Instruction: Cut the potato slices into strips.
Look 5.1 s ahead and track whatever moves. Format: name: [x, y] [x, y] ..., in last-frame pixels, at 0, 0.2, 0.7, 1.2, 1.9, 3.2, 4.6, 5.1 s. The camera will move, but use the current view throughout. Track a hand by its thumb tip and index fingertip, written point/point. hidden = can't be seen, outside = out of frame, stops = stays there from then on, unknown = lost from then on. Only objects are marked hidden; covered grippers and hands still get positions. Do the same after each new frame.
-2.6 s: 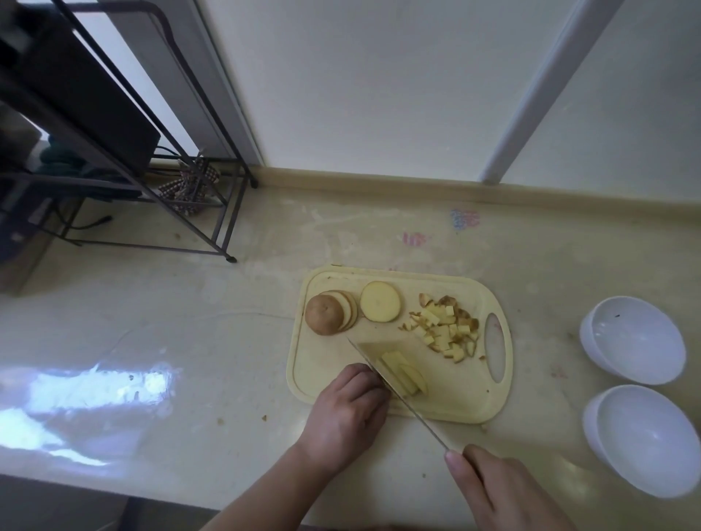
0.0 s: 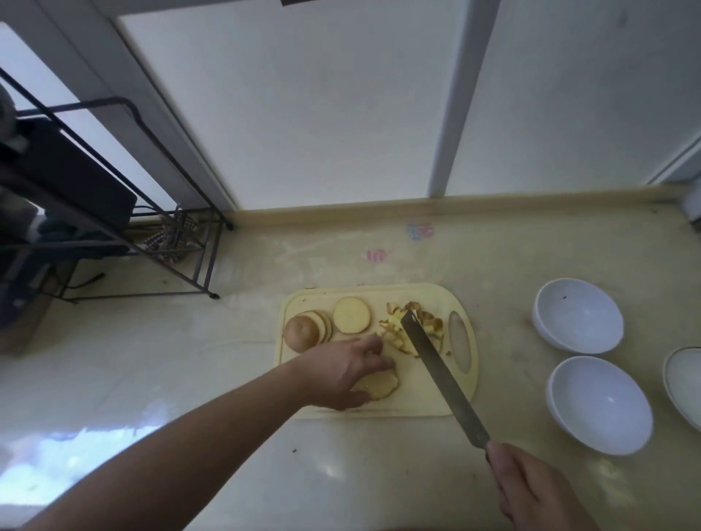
steel cleaver with wooden handle: [447, 383] [435, 381] [405, 387] [400, 389] [397, 395] [387, 397] [378, 391] [383, 398]
left hand: [368, 395]/[390, 357] [374, 399]/[386, 352] [387, 396]/[363, 356] [387, 398]/[365, 360] [380, 398]/[380, 377] [377, 402]/[374, 385] [373, 403]/[369, 392] [364, 405]/[360, 401]
right hand: [476, 460]/[498, 513] [469, 432]/[482, 471] [443, 426]/[469, 470] [441, 432]/[470, 474] [434, 439]/[464, 487] [413, 441]/[435, 489] [436, 448]/[438, 474] [429, 447]/[441, 482]

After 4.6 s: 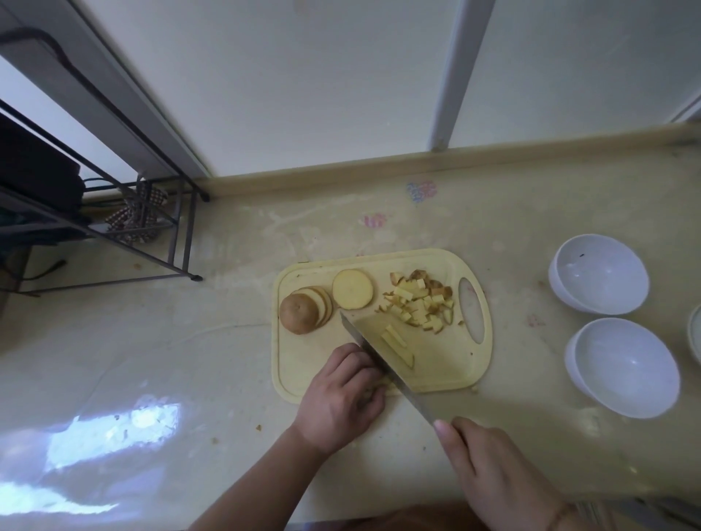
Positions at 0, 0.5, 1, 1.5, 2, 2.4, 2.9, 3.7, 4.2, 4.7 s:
steel cleaver with wooden handle: [392, 373] [400, 381] [400, 395] [404, 370] [385, 394] [379, 382] [372, 414] [418, 391] [412, 376] [439, 378]
potato slice in strips: [386, 361] [382, 360] [383, 359] [387, 358] [392, 356] [395, 354] [395, 354] [407, 337] [409, 327] [419, 320]
left hand: [383, 382]/[379, 370] [375, 384]/[369, 380] [376, 385]/[374, 380] [372, 382]/[368, 380] [364, 379]/[362, 377] [364, 379]/[363, 378] [275, 376]/[274, 363] [278, 383]/[287, 361] [315, 371]/[324, 360] [405, 350]/[394, 339]
right hand: [468, 438]/[462, 454] [461, 438]/[466, 463] [393, 401]/[410, 421] [462, 422]/[467, 447] [454, 454]/[469, 463] [454, 446]/[465, 455] [440, 495]/[449, 457] [463, 420]/[490, 425] [460, 413]/[480, 414] [469, 410]/[491, 420]

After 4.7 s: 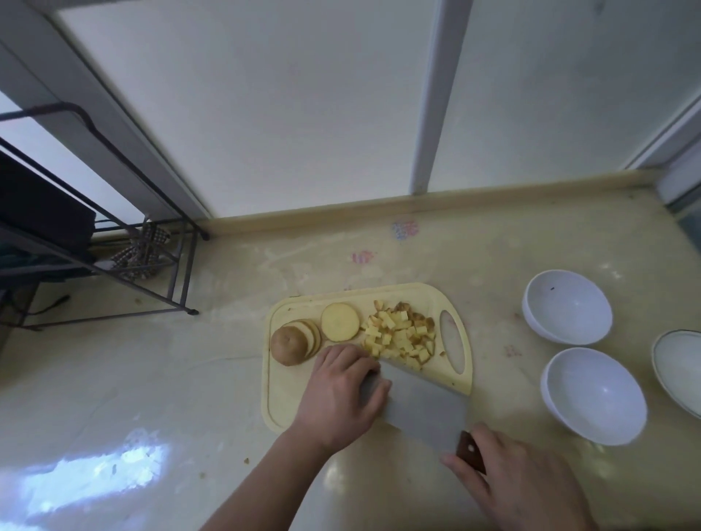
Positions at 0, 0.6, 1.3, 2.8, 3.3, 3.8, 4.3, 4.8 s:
steel cleaver with wooden handle: [419, 407] [431, 406] [375, 396] hidden [374, 378] [375, 407] [366, 387] [367, 405]
round potato slice: [340, 322] [342, 323] [331, 397] [362, 401] [359, 397] stops
left hand: [387, 380]/[378, 370] [345, 340]/[349, 294] [344, 426]/[336, 376] [370, 416]/[370, 394] [369, 416]/[364, 399] [365, 415]/[364, 401] [365, 418]/[362, 402] [365, 409]/[363, 406]
right hand: [446, 438]/[472, 450] [475, 453]/[479, 436] [414, 421]/[409, 458] unknown

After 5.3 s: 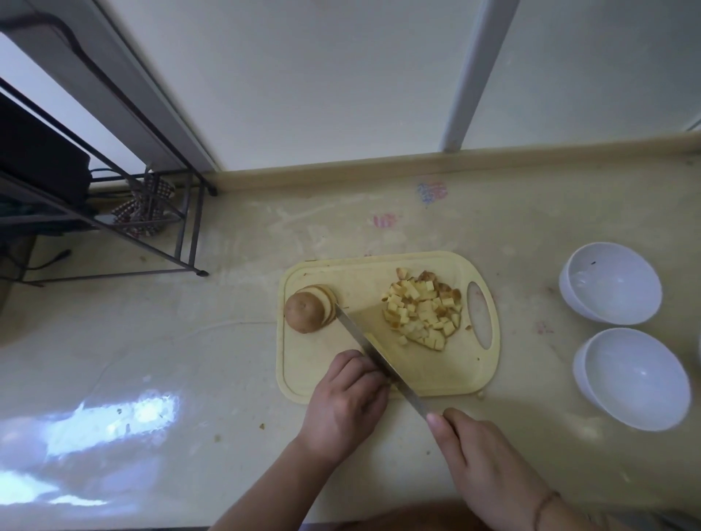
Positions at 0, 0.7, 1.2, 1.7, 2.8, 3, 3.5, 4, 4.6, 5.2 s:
steel cleaver with wooden handle: [384, 367] [392, 389] [392, 391] [452, 376] [439, 396] [433, 422] [410, 447] [435, 445] [474, 415] [400, 359]
round potato slice: [375, 363] [374, 359] [372, 360] [373, 357] [386, 383] [387, 377] [388, 367] [388, 363] [379, 357] [366, 356]
left hand: [387, 380]/[384, 376] [376, 382]/[375, 378] [370, 385]/[373, 380] [393, 369]/[371, 329] [364, 359]/[363, 342] [411, 387]/[415, 364] [394, 353]/[394, 352] [384, 358]/[402, 333] [373, 383]/[383, 328] [355, 382]/[343, 340]
right hand: [453, 425]/[451, 447] [432, 435]/[465, 471] [439, 432]/[463, 465] [497, 438]/[520, 481] [491, 458]/[512, 474] [478, 456]/[508, 468] [471, 481]/[503, 478] [500, 477]/[522, 465] [533, 466]/[544, 509] [432, 414]/[446, 454]

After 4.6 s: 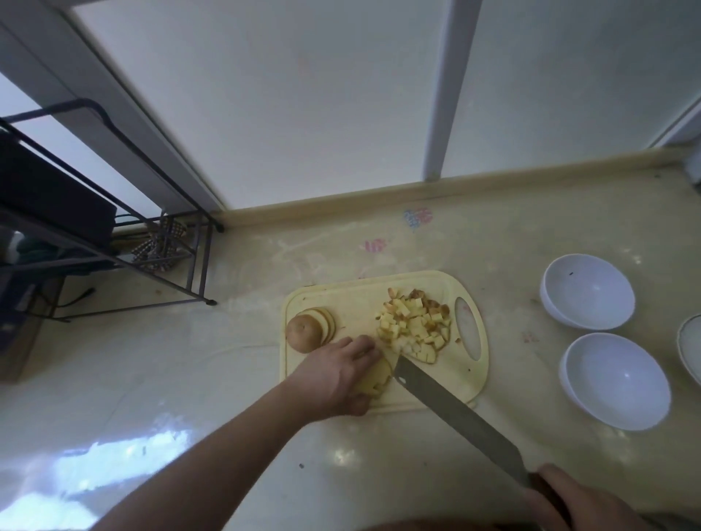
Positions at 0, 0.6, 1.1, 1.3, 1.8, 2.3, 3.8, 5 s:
steel cleaver with wooden handle: [463, 423] [392, 372] [382, 368] [390, 370] [388, 368] [396, 378] [414, 364] [395, 371]
left hand: [369, 398]/[378, 345] [353, 398]/[341, 359] [369, 399]/[352, 354] [369, 397]/[353, 345] [358, 398]/[354, 345] [376, 397]/[372, 370] [383, 386]/[385, 369] [373, 378]/[374, 366]
right hand: [518, 467]/[534, 512] [423, 423]/[437, 461] [409, 413]/[436, 458] [425, 411]/[447, 454] [430, 408]/[454, 446] [436, 430]/[462, 468] [453, 413]/[483, 457] [439, 422]/[463, 457]

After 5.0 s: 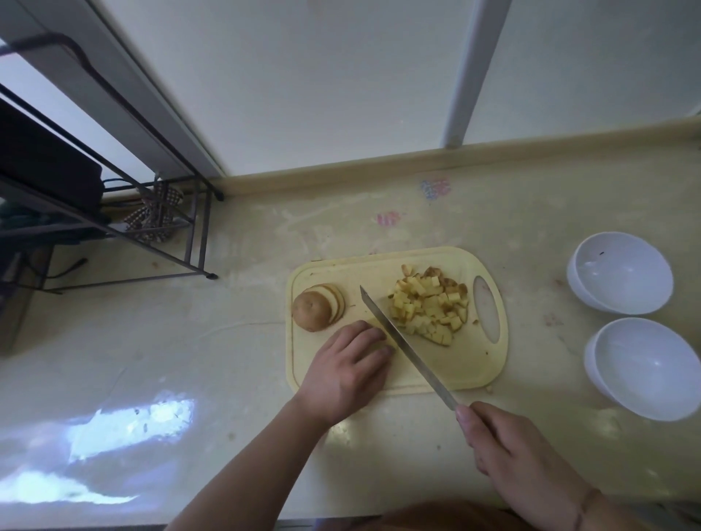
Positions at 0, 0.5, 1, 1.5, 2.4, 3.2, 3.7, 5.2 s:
steel cleaver with wooden handle: [412, 354] [413, 364] [409, 337] [403, 367] [395, 370] [413, 353] [397, 384] [394, 390]
round potato slice: [384, 349] [387, 345] [383, 344] [381, 352] [375, 356] [366, 366] [374, 356] [369, 358]
left hand: [385, 360]/[386, 347] [385, 355]/[388, 343] [385, 358]/[382, 343] [381, 360]/[381, 344] [376, 361]/[371, 351] [377, 360]/[370, 354] [368, 361]/[366, 358] [357, 362]/[357, 356]
right hand: [462, 410]/[483, 445] [455, 414]/[486, 451] [456, 382]/[463, 423] [444, 419]/[471, 452] [437, 417]/[464, 455] [454, 402]/[471, 443] [436, 431]/[474, 469] [430, 434]/[471, 475]

